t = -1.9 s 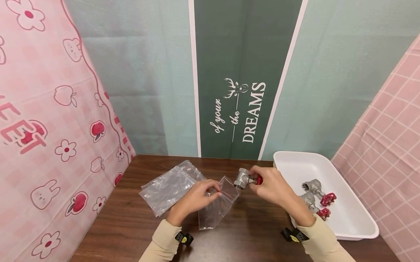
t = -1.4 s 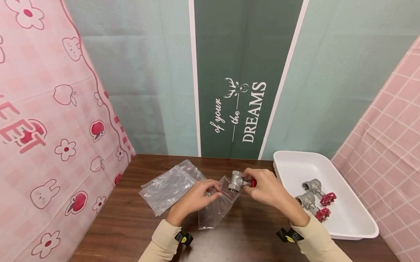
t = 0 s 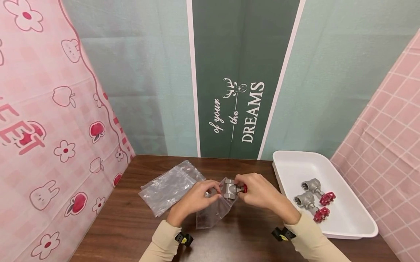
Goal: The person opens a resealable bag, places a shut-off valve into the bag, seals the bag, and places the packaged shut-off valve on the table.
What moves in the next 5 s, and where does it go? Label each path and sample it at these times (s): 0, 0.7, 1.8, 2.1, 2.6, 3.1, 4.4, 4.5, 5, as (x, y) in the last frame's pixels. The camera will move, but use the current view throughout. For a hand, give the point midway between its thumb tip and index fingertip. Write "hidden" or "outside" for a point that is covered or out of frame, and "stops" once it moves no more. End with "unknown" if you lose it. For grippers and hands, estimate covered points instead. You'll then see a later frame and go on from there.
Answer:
metal shut-off valve with red handwheel: (236, 189) (233, 193) (231, 197) (229, 199) (227, 200) stops
left hand: (225, 197) (225, 199) (227, 201) (229, 202) (230, 203) (229, 204) (228, 199) stops
right hand: (244, 192) (240, 196) (237, 201) (235, 201) (233, 202) (232, 204) (233, 197) (233, 197) (235, 205)

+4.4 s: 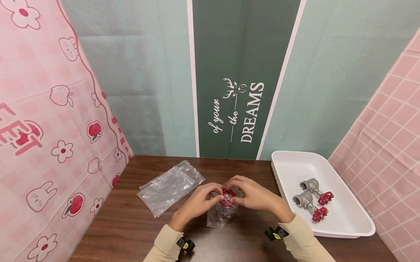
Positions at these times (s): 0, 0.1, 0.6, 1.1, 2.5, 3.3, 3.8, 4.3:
left hand: (228, 199) (228, 199) (230, 198) (231, 194) (227, 192) (221, 193) (218, 190) (217, 187)
right hand: (233, 197) (233, 197) (235, 205) (232, 203) (239, 199) (242, 194) (242, 188) (243, 185)

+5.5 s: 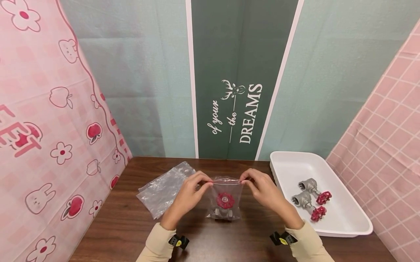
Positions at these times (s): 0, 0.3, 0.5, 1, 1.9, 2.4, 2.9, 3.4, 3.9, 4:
right hand: (246, 183) (247, 184) (248, 183) (250, 183) (222, 182) stops

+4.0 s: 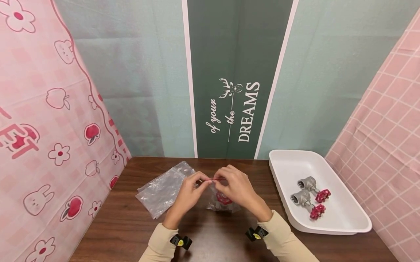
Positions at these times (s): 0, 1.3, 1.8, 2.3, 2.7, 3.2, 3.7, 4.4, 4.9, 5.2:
left hand: (215, 184) (214, 183) (214, 183) (217, 184) (217, 184) (220, 184) (222, 185) (219, 185) (225, 185) (223, 185)

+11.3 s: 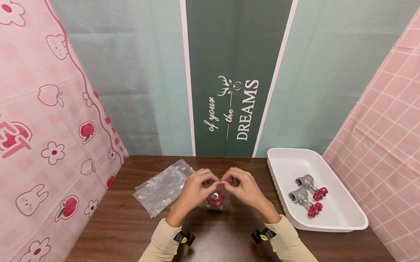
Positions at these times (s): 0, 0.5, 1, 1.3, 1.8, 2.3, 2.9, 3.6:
clear resealable plastic bag: (215, 196) (215, 196) (216, 195) (216, 195) (215, 194) (215, 194) (214, 189) (214, 186)
left hand: (223, 184) (221, 185) (221, 185) (222, 184) (222, 183) (218, 181) (211, 189) (217, 197)
right hand: (226, 184) (228, 183) (229, 184) (228, 183) (223, 195) (219, 199) (220, 195) (221, 194)

